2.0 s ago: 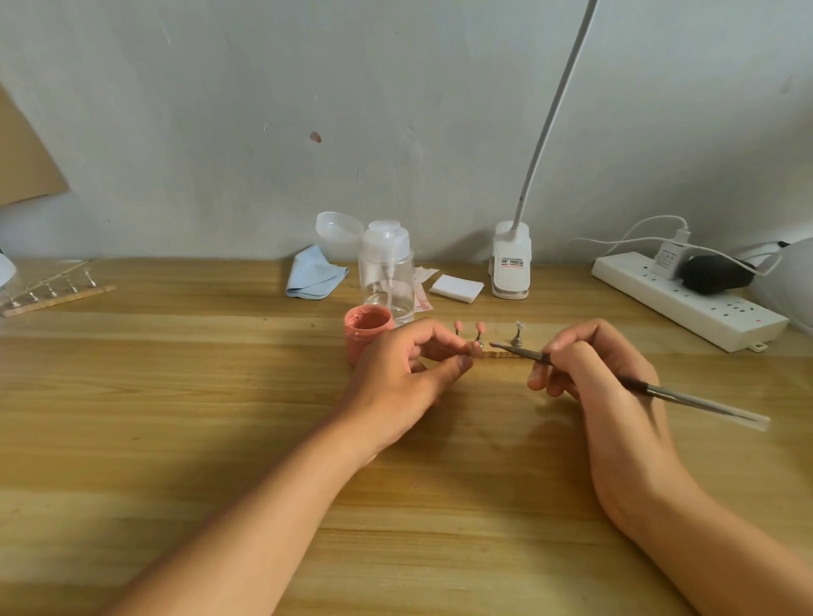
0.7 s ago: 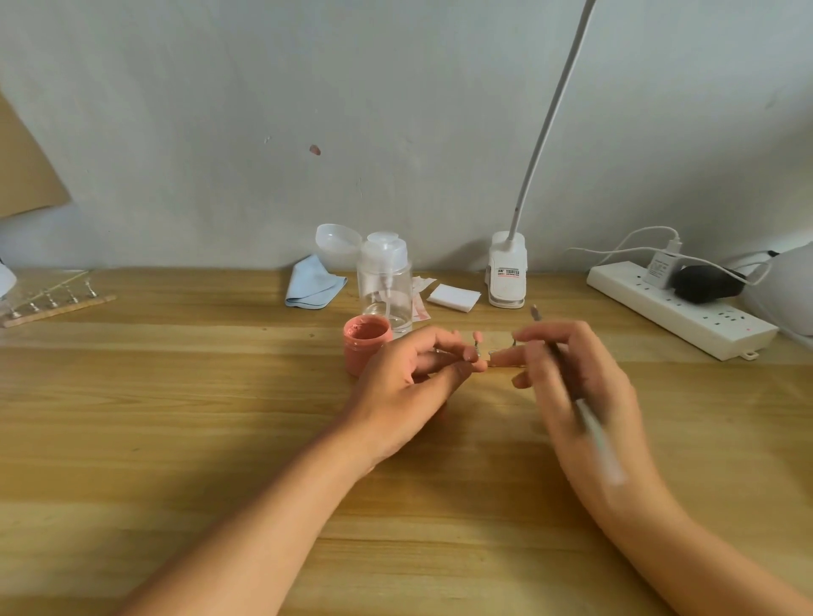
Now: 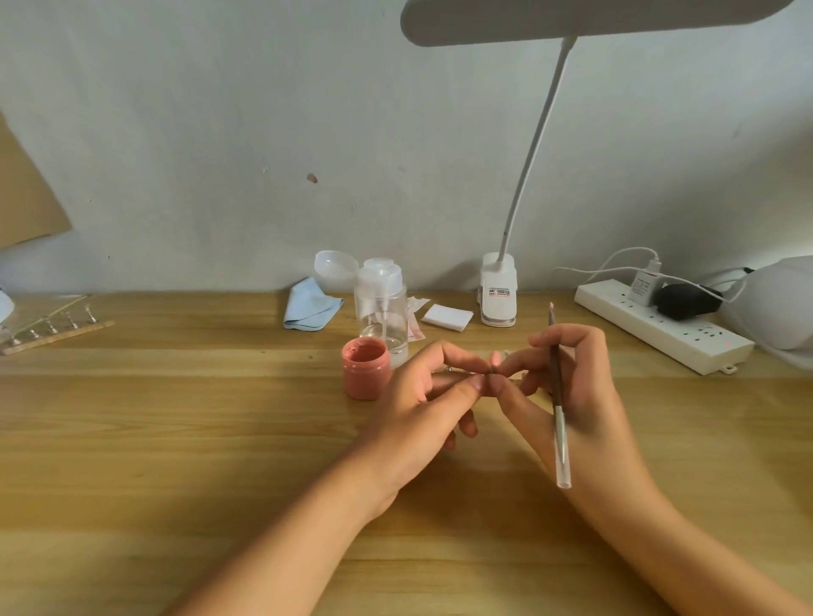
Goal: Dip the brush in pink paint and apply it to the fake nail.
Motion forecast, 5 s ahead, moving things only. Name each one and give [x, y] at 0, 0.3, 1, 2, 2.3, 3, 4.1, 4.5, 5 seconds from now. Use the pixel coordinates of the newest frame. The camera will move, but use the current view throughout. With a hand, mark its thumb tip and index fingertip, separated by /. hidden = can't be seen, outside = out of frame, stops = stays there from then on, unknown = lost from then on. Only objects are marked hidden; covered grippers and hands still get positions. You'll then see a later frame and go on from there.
thin nail brush: [558, 396] [543, 367] [514, 357] [543, 369] [559, 373] [539, 437] [605, 425] [603, 429] [599, 434]
pink fake nail on metal peg: hidden hidden hidden [517, 374] [530, 365] [504, 417] [479, 397] stops
left hand: [482, 377]/[487, 375] [466, 369]/[469, 373] [433, 374]/[424, 366] [431, 376]/[427, 365] [429, 373]/[426, 361] [508, 427]/[508, 404] [478, 405]/[488, 408] stops
right hand: [487, 388]/[528, 348] [489, 363]/[526, 328] [484, 371]/[500, 329] [528, 382]/[529, 344] [534, 374]/[547, 332] [508, 435]/[530, 398] [528, 395]/[534, 406] [526, 397]/[532, 406] [515, 414]/[518, 403]

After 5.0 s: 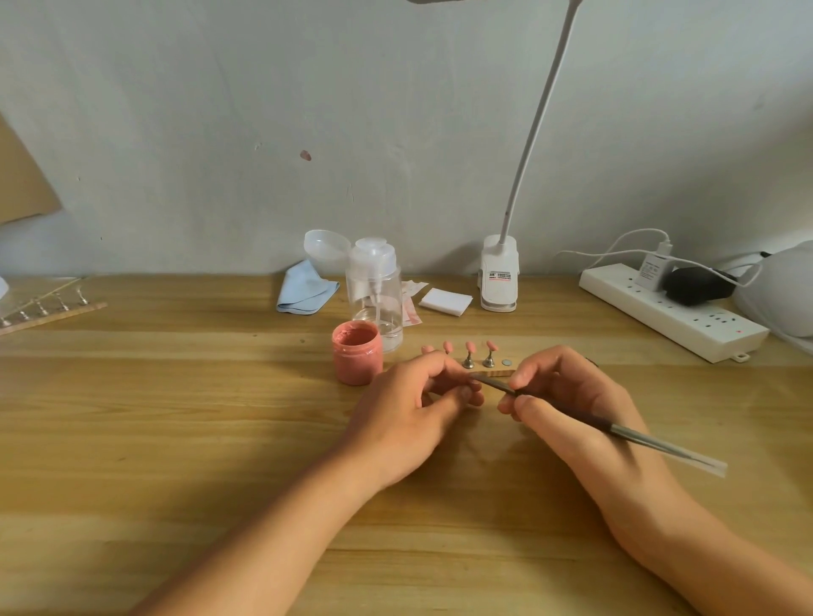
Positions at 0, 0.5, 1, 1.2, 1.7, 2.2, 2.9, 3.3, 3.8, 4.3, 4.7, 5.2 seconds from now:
thin nail brush: [598, 423] [606, 420] [610, 406] [603, 405] [615, 401] [601, 399] [611, 396] [606, 397] [627, 394] [620, 402] stops
right hand: [510, 401]/[512, 389] [517, 401]/[515, 392] [524, 389]/[524, 380] [518, 391]/[522, 385] [530, 384]/[531, 381] [520, 380]/[522, 384] [532, 373]/[533, 386] [527, 373]/[528, 385] [543, 373]/[544, 379] [529, 383]/[530, 379] [525, 387]/[525, 382] [526, 390]/[528, 382]

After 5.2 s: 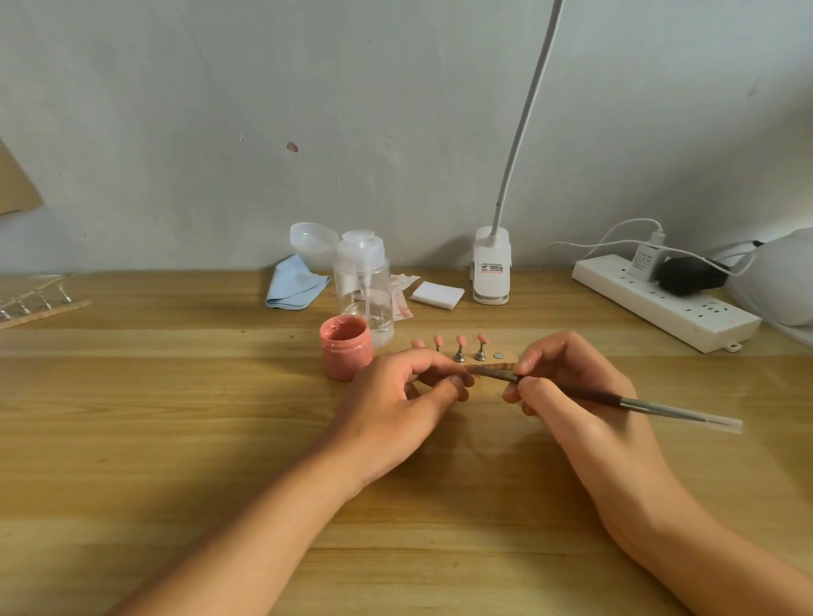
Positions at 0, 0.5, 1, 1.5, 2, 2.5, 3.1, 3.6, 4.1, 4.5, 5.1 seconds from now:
thin nail brush: [605, 398] [619, 393] [620, 394] [611, 391] [615, 392] [614, 405] [613, 395] [610, 396] [625, 398] [619, 399] [549, 438]
left hand: [461, 377]/[479, 378] [462, 381]/[481, 376] [462, 375]/[474, 373] [464, 374]/[475, 373] [463, 373]/[476, 371] [465, 370]/[479, 368] [460, 374]/[476, 370] [463, 373]/[475, 373] [466, 374]/[477, 376] [465, 376]/[477, 374] [467, 385]/[461, 373]
right hand: [516, 383]/[517, 375] [527, 377]/[526, 376] [530, 375]/[528, 378] [523, 368]/[523, 377] [524, 372]/[526, 380] [522, 381]/[525, 376] [521, 369]/[526, 375] [521, 370]/[527, 381] [535, 366]/[532, 378] [520, 369]/[530, 385] [476, 419]/[482, 397]

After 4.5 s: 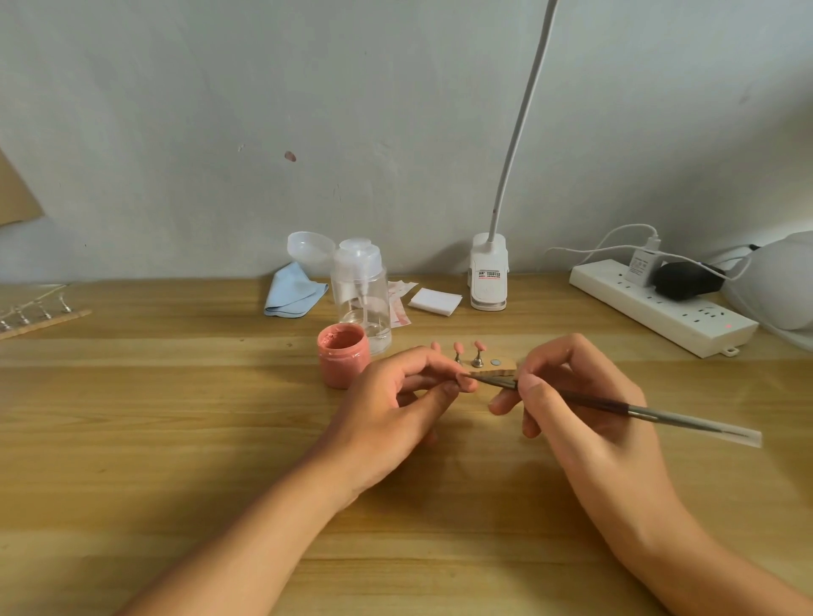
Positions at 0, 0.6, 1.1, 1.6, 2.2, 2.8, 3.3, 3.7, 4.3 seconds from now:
thin nail brush: [614, 406] [545, 446] [551, 448] [553, 359] [549, 371] [640, 416] [618, 414] stops
pink fake nail on metal peg: [479, 354] [479, 354] [479, 354] [479, 354] [482, 359] [487, 369] stops
pink fake nail on metal peg: [465, 381] [475, 388] [486, 401] [500, 351] [501, 355] [507, 368] stops
left hand: [462, 384]/[473, 382] [464, 394]/[457, 381] [487, 392]/[469, 380] [422, 385]/[399, 368] [422, 376]/[413, 368] [419, 380]/[413, 361] [417, 382]/[412, 368] stops
right hand: [516, 377]/[526, 393] [473, 427]/[478, 405] [489, 434]/[486, 411] [498, 345]/[502, 342] [492, 367]/[498, 356] [567, 387]/[563, 384] [544, 383]/[542, 380] [544, 388]/[542, 385] [548, 381]/[546, 390]

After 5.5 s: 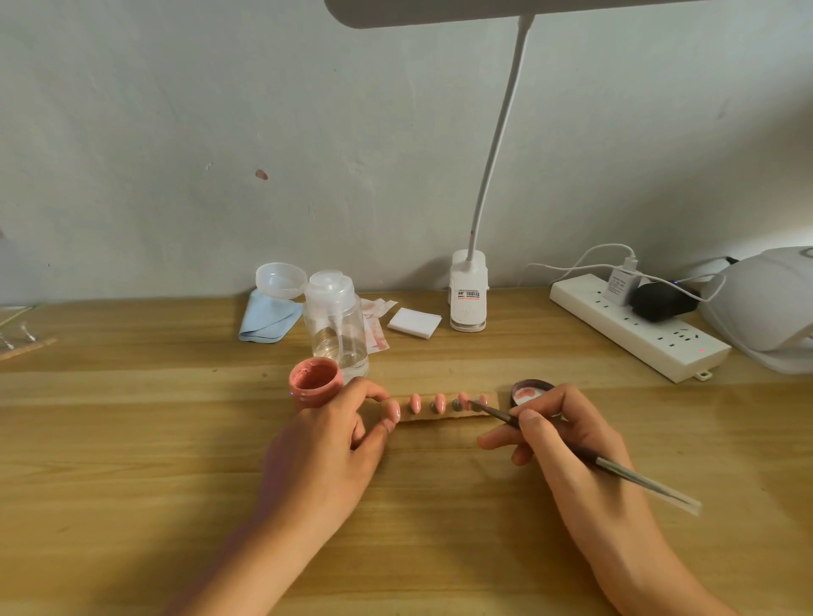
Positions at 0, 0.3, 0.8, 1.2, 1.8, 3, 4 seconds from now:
thin nail brush: [584, 455] [586, 456] [584, 455] [589, 454] [590, 455] [595, 450] [601, 444]
right hand: [520, 411]/[516, 427] [521, 413]/[516, 429] [519, 411]/[516, 430] [525, 413]/[521, 430] [525, 413]/[519, 428] [530, 403]/[531, 419] [555, 387]/[539, 373]

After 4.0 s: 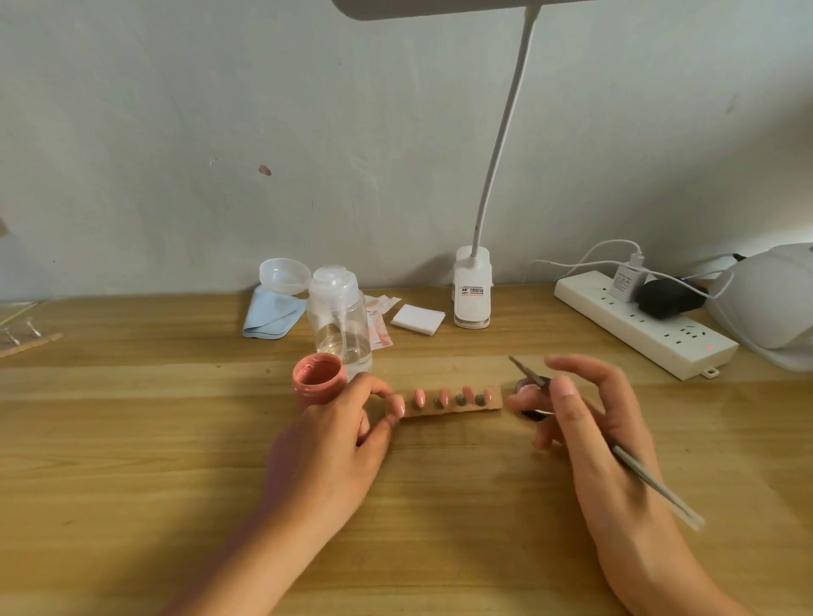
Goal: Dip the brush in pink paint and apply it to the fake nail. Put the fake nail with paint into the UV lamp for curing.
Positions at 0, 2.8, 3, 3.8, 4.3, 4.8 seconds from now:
thin nail brush: [607, 441] [696, 352] [697, 349] [687, 355] [673, 336] hidden
wooden stand with pink nails: [443, 404] outside outside outside hidden hidden
left hand: [395, 417]/[390, 406] [716, 377]/[708, 413] [722, 379]/[708, 409] [704, 374]/[706, 410] [706, 350]/[698, 396] unknown
right hand: [561, 383]/[545, 369] outside outside outside [777, 310]/[777, 253] unknown

